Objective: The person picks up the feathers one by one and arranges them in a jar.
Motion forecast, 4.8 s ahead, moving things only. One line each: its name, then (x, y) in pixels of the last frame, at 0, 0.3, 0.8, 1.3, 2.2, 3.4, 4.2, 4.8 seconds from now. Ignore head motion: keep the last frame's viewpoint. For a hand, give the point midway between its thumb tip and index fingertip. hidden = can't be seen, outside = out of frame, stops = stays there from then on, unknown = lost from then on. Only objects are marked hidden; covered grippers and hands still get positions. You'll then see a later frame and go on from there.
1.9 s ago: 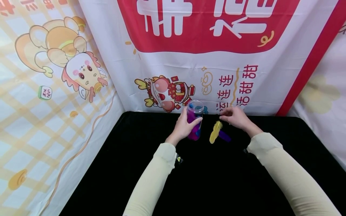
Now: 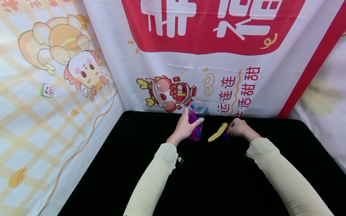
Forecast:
purple feather: (227, 136) (231, 132) (233, 122) (228, 114) (220, 100) (211, 94) (203, 97) (199, 104)
right hand: (226, 133) (230, 131) (232, 122) (228, 114) (220, 101) (211, 95) (203, 96) (198, 104)

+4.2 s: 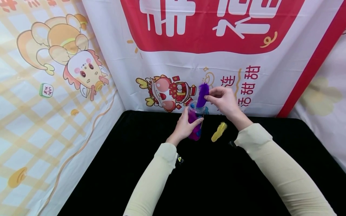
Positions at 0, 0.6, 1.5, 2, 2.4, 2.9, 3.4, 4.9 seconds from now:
purple feather: (203, 96) (198, 104) (197, 129) stops
right hand: (203, 96) (198, 103) (200, 103) (208, 106) (215, 111) (221, 118) (221, 122) (220, 124)

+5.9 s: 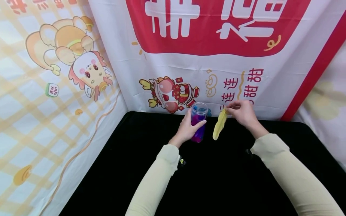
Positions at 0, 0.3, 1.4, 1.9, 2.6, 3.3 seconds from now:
yellow feather: (220, 124) (218, 118) (205, 94) (208, 97) (200, 109) (202, 114)
right hand: (223, 109) (223, 101) (215, 85) (215, 89) (203, 100) (202, 101)

